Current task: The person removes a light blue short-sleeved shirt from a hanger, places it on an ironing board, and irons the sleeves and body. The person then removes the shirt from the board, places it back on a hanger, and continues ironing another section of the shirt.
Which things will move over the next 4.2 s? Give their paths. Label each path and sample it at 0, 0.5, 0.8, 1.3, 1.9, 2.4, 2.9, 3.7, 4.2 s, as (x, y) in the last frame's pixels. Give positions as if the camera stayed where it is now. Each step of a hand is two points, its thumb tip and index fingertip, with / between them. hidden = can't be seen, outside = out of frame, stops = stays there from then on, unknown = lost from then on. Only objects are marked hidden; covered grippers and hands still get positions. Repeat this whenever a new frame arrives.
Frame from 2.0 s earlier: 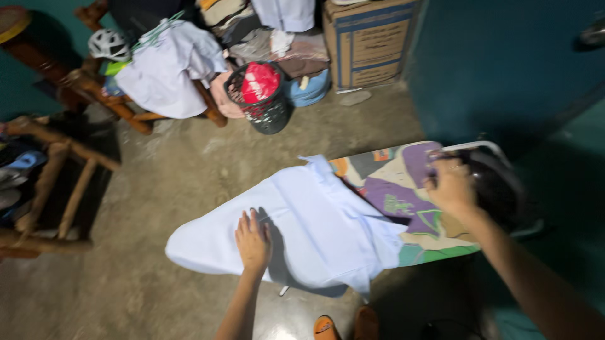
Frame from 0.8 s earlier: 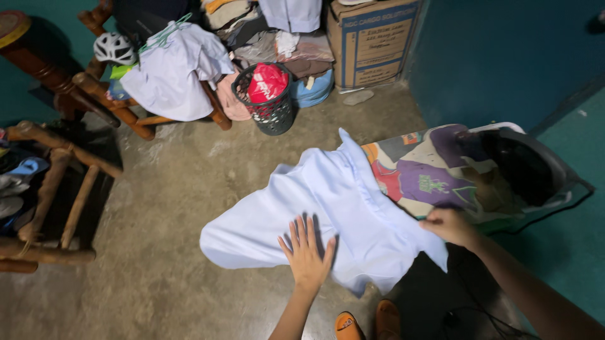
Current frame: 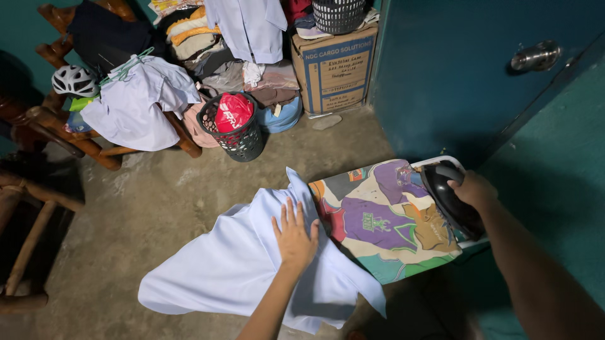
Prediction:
light blue short-sleeved shirt: (269, 260) (281, 252) (264, 243) stops
gray and black clothes iron: (454, 198) (355, 216) (305, 235) (311, 234) (300, 222) (296, 221) (300, 230) (302, 230) (285, 203)
left hand: (315, 222)/(297, 203) (256, 231)/(242, 218) (256, 233)/(245, 215) (258, 232)/(247, 217) stops
right hand: (448, 182)/(464, 175) (346, 199)/(362, 189) (295, 221)/(311, 212) (306, 218)/(323, 212) (301, 205)/(318, 204) (299, 207)/(317, 200) (301, 217)/(318, 211) (304, 218)/(321, 206) (286, 187)/(301, 188)

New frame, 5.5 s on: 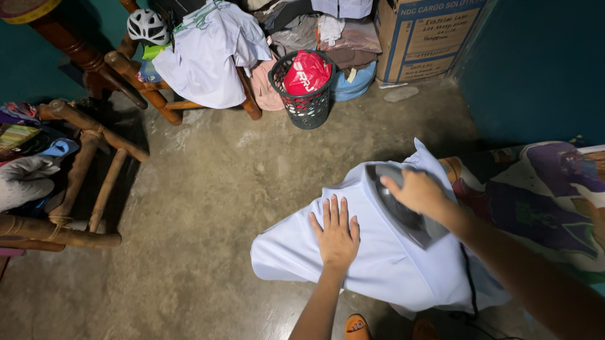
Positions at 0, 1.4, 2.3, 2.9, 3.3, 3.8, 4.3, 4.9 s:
gray and black clothes iron: (405, 203) (454, 264) (442, 266) (447, 215) (461, 208) (442, 208) (430, 217) (452, 197)
left hand: (354, 220)/(342, 199) (342, 209)/(329, 202) (354, 193)/(351, 183) (366, 172)/(360, 172) (349, 140)/(344, 137) (346, 207)/(326, 193) (301, 236)/(273, 227) (302, 221)/(293, 212)
right hand: (384, 181)/(404, 180) (431, 242)/(455, 232) (422, 240)/(445, 238) (429, 189)/(446, 178) (449, 178)/(470, 182) (427, 189)/(443, 190) (408, 195)/(423, 195) (434, 172)/(450, 184)

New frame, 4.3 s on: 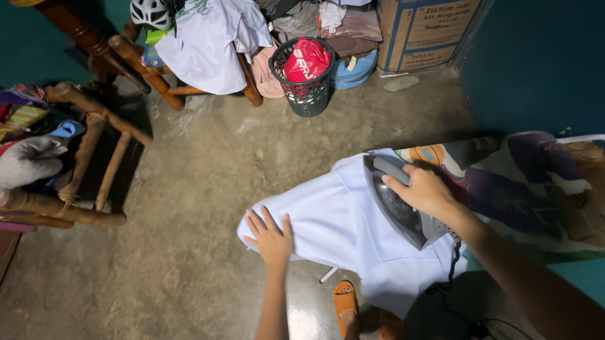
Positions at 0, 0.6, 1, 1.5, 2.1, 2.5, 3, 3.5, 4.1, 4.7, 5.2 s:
light blue short-sleeved shirt: (354, 227) (360, 227) (351, 233) (346, 231) (347, 237) stops
gray and black clothes iron: (405, 201) (426, 185) (458, 180) (466, 194) (395, 193) (378, 208) (381, 215) (383, 219) (379, 217) (376, 227) (433, 190)
left hand: (287, 217)/(260, 207) (288, 203)/(279, 193) (436, 270)/(424, 254) (415, 259)/(412, 249) (452, 277)/(429, 247) (442, 294)/(435, 272) (346, 251)/(331, 234) (342, 257)/(329, 238) (345, 258)/(331, 240) (311, 250)/(313, 232) (324, 203)/(329, 191)
right hand: (385, 179)/(400, 180) (409, 158)/(425, 171) (436, 151)/(454, 157) (440, 162)/(456, 162) (366, 171)/(382, 159) (352, 189)/(367, 182) (354, 197)/(370, 189) (358, 199)/(375, 190) (360, 197)/(378, 190) (356, 210)/(373, 202) (411, 157)/(430, 156)

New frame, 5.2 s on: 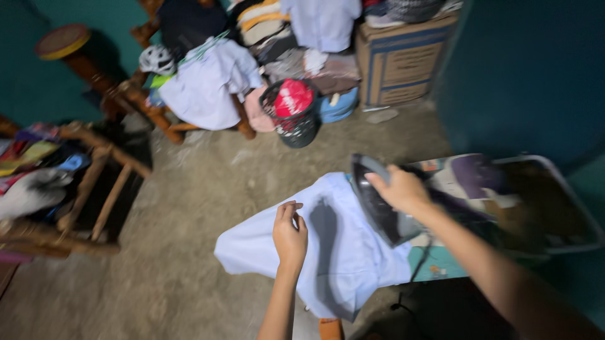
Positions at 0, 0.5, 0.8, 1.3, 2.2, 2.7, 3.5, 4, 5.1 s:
light blue short-sleeved shirt: (323, 244) (302, 252) (303, 245) (295, 244) (229, 218) (141, 159) (136, 92) (141, 58) (142, 41)
gray and black clothes iron: (384, 200) (528, 211) (542, 208) (539, 201) hidden hidden hidden hidden hidden
left hand: (297, 216)/(301, 206) (344, 216)/(348, 208) (363, 221)/(368, 209) (348, 205)/(348, 209) (180, 197)/(184, 180) (95, 143)/(89, 138) (103, 64)/(105, 61) (111, 34)/(114, 34) (138, 29)/(142, 24)
right hand: (369, 175)/(389, 174) (518, 198)/(534, 183) (536, 199)/(549, 193) (455, 181)/(462, 167) (254, 144)/(250, 134) (168, 109)/(169, 99) (168, 49)/(169, 48) (172, 50)/(181, 48) (222, 52)/(222, 55)

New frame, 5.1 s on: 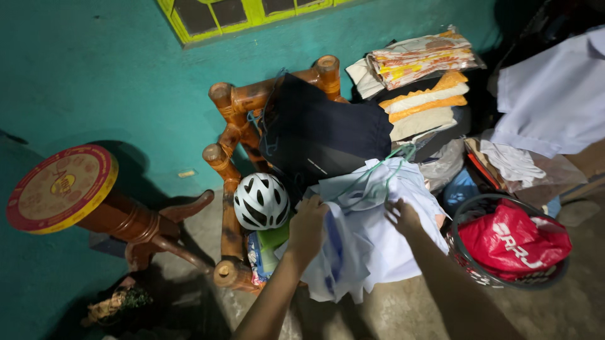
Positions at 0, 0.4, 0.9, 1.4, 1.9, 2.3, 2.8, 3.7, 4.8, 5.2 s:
light blue short-sleeved shirt: (336, 250) (350, 253) (364, 253) (481, 301) outside (557, 326) (565, 298) outside outside outside
green plastic hanger: (376, 181) (438, 194) outside outside outside outside outside outside outside outside
left hand: (320, 223)/(327, 212) (349, 210)/(361, 197) (404, 191)/(424, 186) (549, 243)/(590, 240) outside outside outside outside outside outside
right hand: (399, 196)/(393, 198) (498, 175)/(501, 185) (585, 303)/(593, 290) outside outside outside outside outside outside outside

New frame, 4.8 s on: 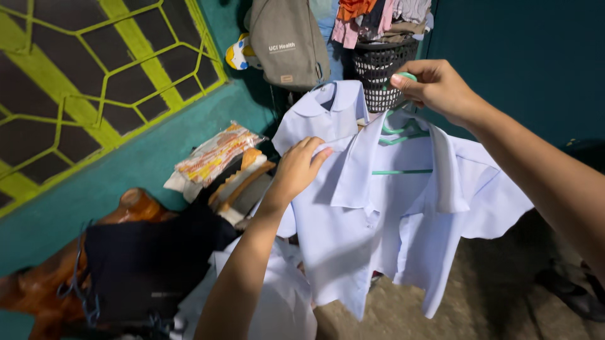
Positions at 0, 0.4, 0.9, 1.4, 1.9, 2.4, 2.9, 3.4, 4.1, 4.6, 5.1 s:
light blue short-sleeved shirt: (388, 212) (350, 155) (337, 143) (346, 132) (330, 125) (328, 142) (333, 152) (333, 153) (323, 148) stops
green plastic hanger: (403, 137) (361, 80) (345, 84) (338, 71) (324, 69) (325, 91) (327, 102) (320, 98) (320, 98) (320, 98) hidden
left hand: (330, 150)/(323, 144) (311, 102)/(299, 102) (305, 113)/(296, 115) (303, 105)/(295, 112) (289, 110)/(282, 119) (292, 139)/(276, 140) (290, 166)/(278, 167) (271, 183)/(273, 189) (278, 187)/(273, 189) (249, 239)/(245, 233) (192, 310)/(186, 302)
right hand: (393, 79)/(392, 90) (408, 47)/(399, 36) (387, 111)/(392, 112) (369, 92)/(374, 94) (351, 92)/(354, 91) (355, 115)/(356, 114) (368, 129)/(369, 118) (389, 124)/(389, 132) (367, 145)/(368, 134) (282, 215)/(277, 200) (252, 287)/(244, 276)

